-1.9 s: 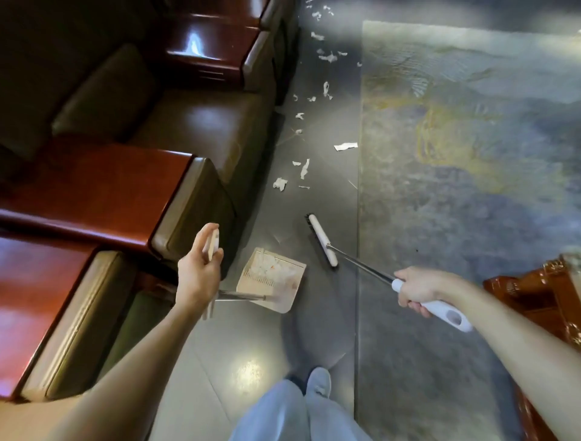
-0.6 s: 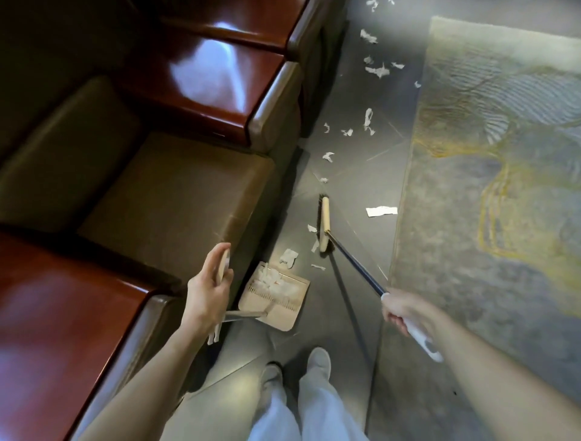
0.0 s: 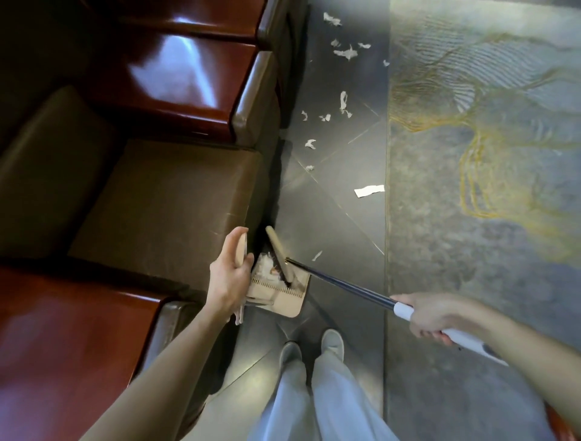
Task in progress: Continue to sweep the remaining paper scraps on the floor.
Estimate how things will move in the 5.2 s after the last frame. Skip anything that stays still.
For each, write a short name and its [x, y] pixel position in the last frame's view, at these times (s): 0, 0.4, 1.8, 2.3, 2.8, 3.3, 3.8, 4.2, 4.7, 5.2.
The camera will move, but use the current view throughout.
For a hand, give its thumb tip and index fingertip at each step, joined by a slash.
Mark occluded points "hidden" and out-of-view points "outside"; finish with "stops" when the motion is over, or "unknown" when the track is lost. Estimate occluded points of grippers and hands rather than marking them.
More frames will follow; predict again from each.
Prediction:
broom with white grip: [363, 293] [380, 282] [403, 213] [361, 272] [418, 199] [436, 156] [436, 131] [403, 71] [362, 72] [387, 60]
beige long-handled dustpan: [274, 291] [283, 293] [331, 227] [301, 266] [336, 210] [378, 149] [385, 126] [362, 86] [336, 76] [337, 53]
flat rectangular paper scrap: [369, 191] [369, 191] [369, 191] [369, 191] [369, 191] [417, 128] [390, 95] [368, 60] hidden hidden
small curled paper scrap: [310, 144] [310, 144] [310, 144] [310, 144] [310, 144] [310, 144] [310, 144] [310, 144] [327, 67] hidden
left hand: [249, 252]/[249, 228] [260, 255]/[261, 232] [289, 207]/[299, 181] [273, 232]/[280, 209] [315, 175]/[318, 148] [357, 109]/[366, 84] [351, 95]/[360, 69] [326, 69]/[327, 43] [303, 60]/[299, 41] [309, 43]/[313, 12]
right hand: [409, 327]/[389, 298] [414, 327]/[405, 302] [464, 248]/[443, 242] [415, 312]/[381, 280] [458, 230]/[444, 228] [466, 184]/[458, 184] [484, 143]/[449, 139] [439, 82]/[418, 85] [389, 77]/[378, 85] [426, 55]/[397, 61]

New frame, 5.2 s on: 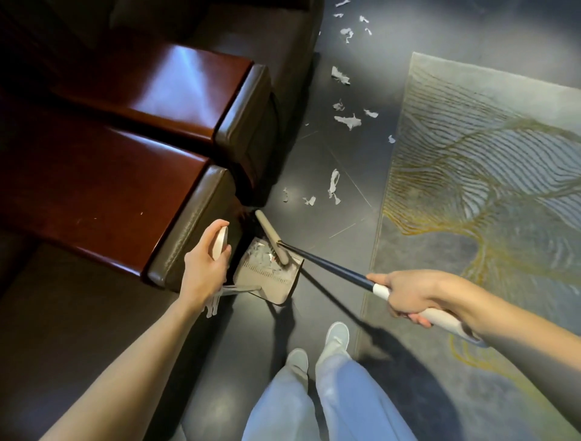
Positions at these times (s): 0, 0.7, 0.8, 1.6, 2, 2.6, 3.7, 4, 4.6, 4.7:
broom with white grip: [345, 275] [390, 146] [382, 144] [341, 156] [376, 102] [425, 21] [442, 40] [434, 52] [413, 35] [405, 29]
beige long-handled dustpan: [264, 275] [315, 171] [308, 167] [279, 140] [310, 93] [365, 29] [371, 22] [371, 25] [351, 30] [345, 29]
wide jagged paper scrap: [349, 121] [349, 121] [349, 121] [349, 121] [349, 121] [349, 121] [378, 14] [376, 18] [356, 22] [349, 22]
left hand: [230, 245]/[232, 219] [273, 142]/[276, 115] [269, 140]/[272, 114] [261, 112]/[265, 89] [292, 72]/[297, 47] [347, 9]/outside outside [355, 3]/outside [335, 10]/outside [328, 11]/outside
right hand: [396, 303]/[361, 272] [422, 168]/[409, 166] [407, 162]/[400, 163] [372, 170]/[354, 159] [406, 117]/[389, 107] [446, 29]/[435, 37] [469, 47]/[455, 46] [450, 59]/[441, 63] [436, 39]/[422, 40] [427, 34]/[413, 35]

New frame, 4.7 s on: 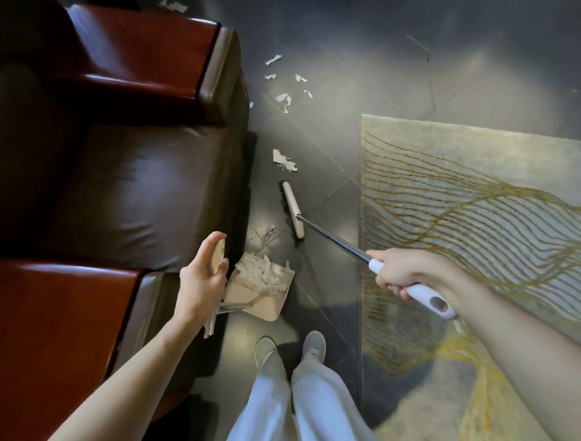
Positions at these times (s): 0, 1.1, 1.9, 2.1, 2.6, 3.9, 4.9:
broom with white grip: [350, 248] [384, 303] [334, 352] [342, 324] [369, 178] [362, 26] outside
beige long-handled dustpan: [257, 289] [255, 316] [260, 326] [264, 305] [290, 187] [293, 36] outside
left hand: [224, 259]/[226, 235] [210, 275]/[222, 253] [232, 276]/[241, 251] [231, 260]/[237, 235] [251, 150]/[251, 128] [271, 16]/outside outside
right hand: [385, 279]/[364, 249] [422, 346]/[398, 303] [370, 394]/[346, 355] [379, 362]/[351, 318] [392, 201]/[377, 178] [390, 26]/[370, 28] outside/[343, 7]

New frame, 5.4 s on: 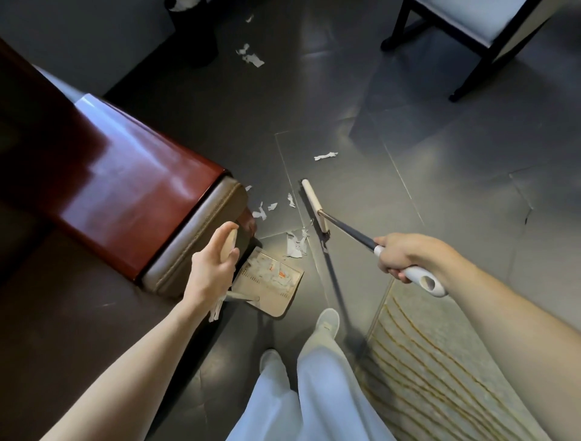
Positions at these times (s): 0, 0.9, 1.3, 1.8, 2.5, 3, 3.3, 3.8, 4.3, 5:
broom with white grip: [359, 236] [369, 230] [381, 157] [405, 162] [404, 88] [396, 72] [387, 44] [320, 73] [339, 115] [360, 85]
beige long-handled dustpan: [264, 285] [294, 245] [335, 195] [352, 175] [352, 112] [351, 85] [349, 92] [358, 112] [337, 142] [347, 146]
thin paper strip: [326, 155] [326, 155] [326, 155] [326, 155] [326, 155] [326, 155] [326, 155] [326, 155] [326, 155] [325, 117]
left hand: [233, 250]/[241, 226] [272, 207]/[274, 181] [294, 168]/[288, 146] [312, 155]/[311, 132] [324, 79]/[314, 65] [321, 69]/[322, 38] [321, 84]/[309, 64] [326, 133]/[319, 106] [299, 151]/[284, 140] [312, 145]/[293, 135]
right hand: [388, 263]/[373, 258] [404, 258]/[380, 230] [413, 168]/[393, 169] [445, 162]/[408, 161] [442, 93]/[419, 96] [432, 56]/[399, 71] [421, 27]/[387, 44] [351, 60]/[337, 74] [371, 98]/[351, 114] [389, 71]/[364, 84]

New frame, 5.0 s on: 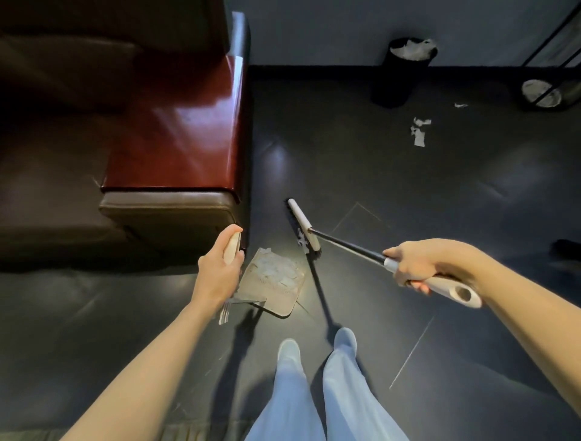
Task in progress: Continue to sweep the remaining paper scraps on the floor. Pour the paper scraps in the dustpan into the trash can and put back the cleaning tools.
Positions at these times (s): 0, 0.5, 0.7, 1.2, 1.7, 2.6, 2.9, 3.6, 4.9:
broom with white grip: [368, 255] [337, 278] [360, 268] [474, 178] [560, 61] outside outside outside outside
beige long-handled dustpan: [270, 285] [283, 271] [298, 258] [414, 154] [496, 44] outside outside outside outside
left hand: [241, 249]/[238, 224] [270, 221]/[278, 201] [282, 211]/[287, 188] [389, 119]/[399, 97] [462, 3]/outside outside outside outside [474, 24]/[478, 17]
right hand: [399, 278]/[379, 258] [369, 305]/[351, 295] [397, 297]/[370, 283] [501, 200]/[476, 188] outside/[564, 67] outside outside outside [543, 10]/[542, 11]

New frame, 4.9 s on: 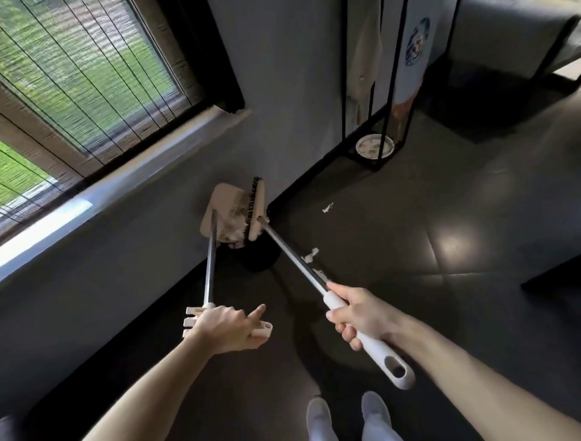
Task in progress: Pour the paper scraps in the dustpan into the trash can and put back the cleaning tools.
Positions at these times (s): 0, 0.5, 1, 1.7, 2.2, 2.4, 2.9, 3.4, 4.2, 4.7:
broom with white grip: [313, 280] [324, 270] [348, 275] [357, 277] [375, 339] [387, 343] [408, 244] [378, 163] [343, 134] [319, 137]
beige long-handled dustpan: [222, 227] [197, 222] [230, 226] [224, 264] outside outside [361, 313] [339, 203] [327, 174] [334, 173]
left hand: [266, 332]/[266, 295] [244, 335]/[243, 289] [285, 341]/[279, 312] [243, 301]/[233, 259] [211, 385]/[204, 343] [268, 386]/[265, 345] [314, 257]/[304, 229] [302, 181]/[293, 161] [295, 171]/[285, 148] [300, 190]/[282, 179]
right hand: [328, 315]/[326, 279] [338, 301]/[336, 269] [363, 307]/[361, 274] [376, 308]/[370, 272] [396, 381]/[385, 332] [407, 381]/[396, 336] [428, 261]/[416, 242] [393, 169]/[385, 166] [361, 129]/[349, 136] [332, 137]/[334, 137]

